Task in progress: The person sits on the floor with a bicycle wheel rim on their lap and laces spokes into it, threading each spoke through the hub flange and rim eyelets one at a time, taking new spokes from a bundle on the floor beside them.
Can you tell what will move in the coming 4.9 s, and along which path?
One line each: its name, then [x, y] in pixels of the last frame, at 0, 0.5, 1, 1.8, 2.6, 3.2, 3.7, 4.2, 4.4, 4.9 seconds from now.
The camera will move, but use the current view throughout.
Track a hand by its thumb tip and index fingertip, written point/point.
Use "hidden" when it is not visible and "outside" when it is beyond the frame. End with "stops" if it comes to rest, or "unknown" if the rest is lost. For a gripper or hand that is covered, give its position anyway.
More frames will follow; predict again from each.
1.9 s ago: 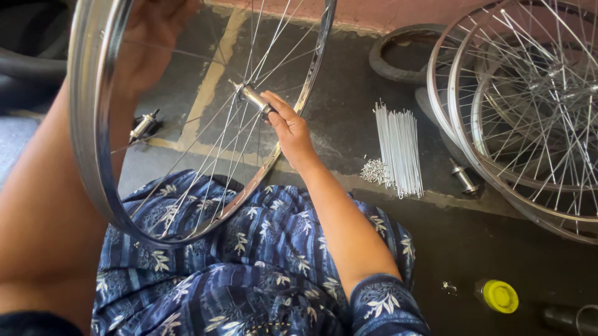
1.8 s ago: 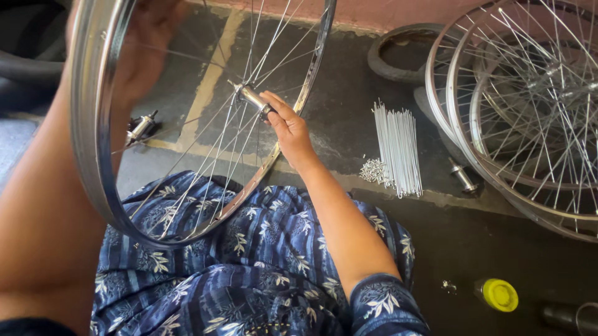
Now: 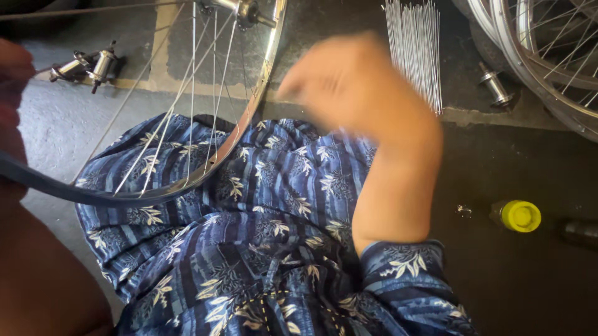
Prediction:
partly laced bicycle wheel: [192, 47] outside outside outside [116, 75] [111, 60] [108, 70] [54, 90] [50, 89] [53, 100]
thin metal spoke: hidden [14, 4] outside hidden hidden hidden hidden hidden hidden hidden
small silver spoke nipple: hidden hidden hidden hidden hidden hidden [228, 277] [165, 242] [172, 248] [175, 269]
left hand: [36, 120]/[18, 69] outside outside [115, 137]/[49, 66] [202, 235]/[219, 222] [198, 196]/[226, 180] [219, 184]/[236, 176] [215, 188]/[236, 179] [216, 185]/[239, 175] [223, 182]/[242, 173]
right hand: [322, 99]/[308, 87] [377, 61]/[375, 60] [379, 57]/[378, 59] [175, 231]/[174, 220] [228, 294]/[225, 283] [250, 290]/[249, 283] [251, 280]/[241, 286] [200, 242]/[155, 264] [202, 245]/[157, 276] [203, 256]/[153, 296]

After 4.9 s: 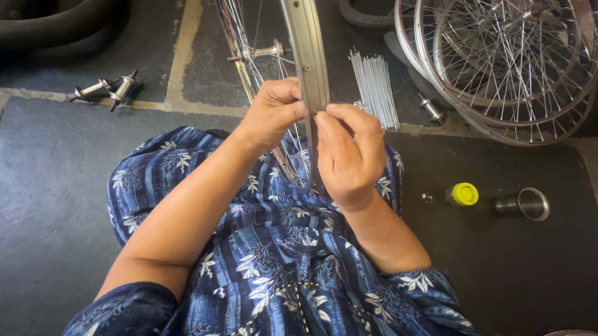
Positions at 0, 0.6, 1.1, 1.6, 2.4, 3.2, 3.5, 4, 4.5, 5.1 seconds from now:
partly laced bicycle wheel: [271, 56] [270, 53] [270, 56] [269, 58] [276, 53] [273, 51] [272, 49] [273, 51] [273, 49] [272, 36]
left hand: [311, 107]/[316, 107] [304, 116]/[315, 110] [309, 112]/[326, 105] [312, 113]/[326, 110] [312, 113]/[329, 108] [307, 112]/[319, 100] [314, 107]/[324, 111] [314, 109]/[326, 105] [308, 108]/[321, 104] [278, 45]/[300, 28]
right hand: [321, 117]/[320, 111] [319, 133]/[316, 121] [322, 123]/[320, 116] [323, 131]/[317, 120] [322, 122]/[320, 113] [299, 165]/[331, 143] [299, 166]/[331, 143] [299, 166]/[328, 141] [300, 166]/[328, 141] [278, 130]/[305, 104]

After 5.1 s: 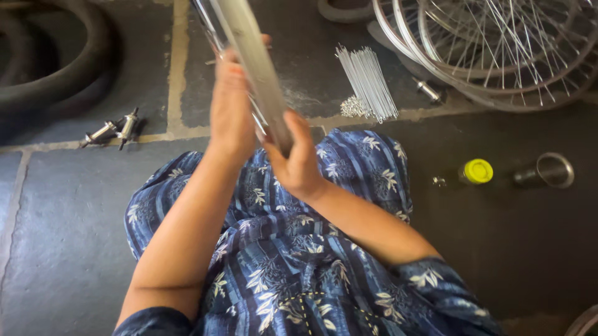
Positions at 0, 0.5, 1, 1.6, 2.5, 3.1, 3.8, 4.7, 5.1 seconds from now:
partly laced bicycle wheel: [238, 61] [216, 45] [205, 23] [228, 34] [215, 53] [226, 48] [221, 51] [225, 49] [235, 44]
thin metal spoke: hidden hidden hidden hidden [301, 40] [292, 45] [294, 46] [299, 48] [273, 49]
left hand: [240, 70]/[262, 48] [190, 135]/[158, 100] [148, 70]/[71, 1] [162, 137]/[104, 78] [112, 135]/[58, 80] [126, 119]/[117, 82] [117, 133]/[103, 86] [126, 137]/[70, 71] [154, 136]/[103, 76]
right hand: [267, 145]/[286, 117] [281, 116]/[273, 107] [373, 96]/[375, 93] [379, 90]/[380, 92] [340, 41]/[328, 40] [343, 39]/[328, 43] [347, 40]/[332, 44] [348, 42]/[334, 46] [316, 45]/[305, 48]

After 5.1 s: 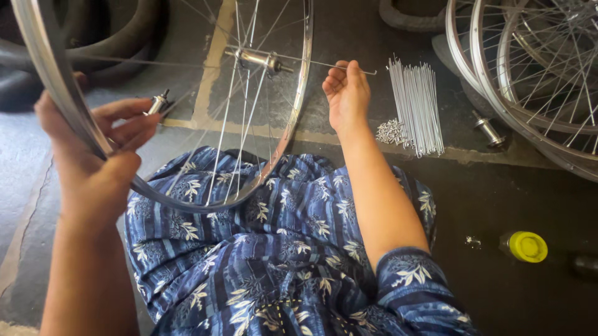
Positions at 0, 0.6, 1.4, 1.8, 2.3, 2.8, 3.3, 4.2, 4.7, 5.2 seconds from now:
partly laced bicycle wheel: [243, 62] [261, 64] [262, 66] [253, 60] [256, 62] [256, 66] [251, 69] [248, 62] [246, 61] [233, 68]
thin metal spoke: [303, 60] [261, 60] [204, 26] outside outside [199, 46] [174, 75] [180, 71] [178, 66] [171, 64]
left hand: [128, 158]/[73, 89] [167, 64]/[184, 58] outside outside outside [155, 25]/[168, 28] [131, 121]/[139, 79] [130, 129]/[143, 73] [131, 127]/[143, 64] [133, 132]/[144, 55]
right hand: [354, 62]/[340, 64] [296, 74]/[298, 62] [293, 81]/[292, 60] [286, 85]/[283, 63] [287, 87]/[283, 66] [287, 82]/[282, 65] [282, 88]/[281, 63] [374, 127]/[379, 118] [385, 117]/[383, 113] [376, 89]/[374, 86]

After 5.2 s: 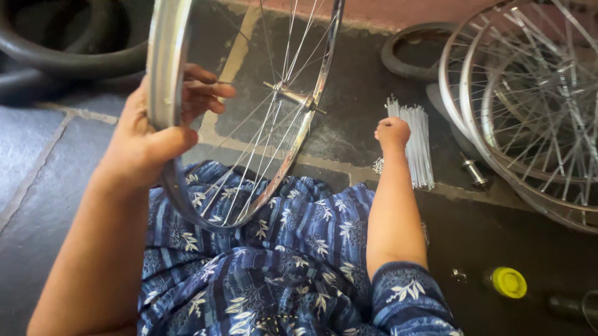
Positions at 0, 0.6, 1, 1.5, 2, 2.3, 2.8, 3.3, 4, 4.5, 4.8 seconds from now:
partly laced bicycle wheel: [280, 93] [288, 100] [288, 115] [294, 128] [279, 128] [284, 131] [279, 132] [275, 140] stops
small silver spoke nipple: hidden hidden hidden hidden [312, 280] [357, 228] [309, 218] [303, 213] hidden hidden hidden
left hand: [186, 138]/[206, 75] [284, 158]/[280, 104] [284, 187]/[302, 160] [332, 196]/[336, 192] [312, 187]/[319, 184] [314, 187]/[318, 186] [310, 191]/[319, 187] [310, 186]/[319, 182] [311, 191]/[323, 187] [303, 197]/[318, 190] [298, 196]/[314, 187]
right hand: [379, 125]/[377, 122] [273, 239]/[274, 232] [279, 260]/[280, 254] [288, 283]/[288, 277] [318, 286]/[319, 280] [358, 234]/[365, 225] [315, 219]/[316, 218] [307, 213]/[304, 216] [309, 231]/[304, 221] [310, 236]/[304, 225] [284, 261]/[321, 237]

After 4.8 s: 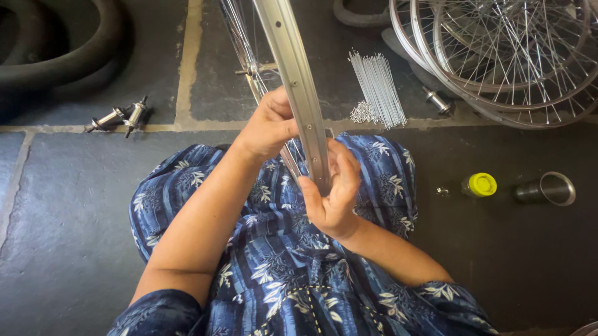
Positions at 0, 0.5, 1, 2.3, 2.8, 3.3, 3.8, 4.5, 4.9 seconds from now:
partly laced bicycle wheel: [273, 70] [270, 70] [272, 68] [276, 72] [282, 48] [264, 49] [255, 49] [260, 43] [265, 38]
left hand: [302, 121]/[313, 114] [304, 122]/[313, 116] [305, 123]/[314, 115] [310, 121]/[321, 116] [290, 76]/[296, 53] [231, 99]/[197, 50] [193, 154]/[166, 107] [179, 150]/[157, 115] [190, 145]/[166, 113]
right hand: [304, 175]/[331, 142] [304, 177]/[327, 143] [306, 179]/[337, 151] [307, 178]/[338, 155] [289, 142]/[311, 102] [220, 184]/[219, 158] [294, 125]/[291, 125] [382, 97]/[382, 97] [382, 96]/[382, 96]

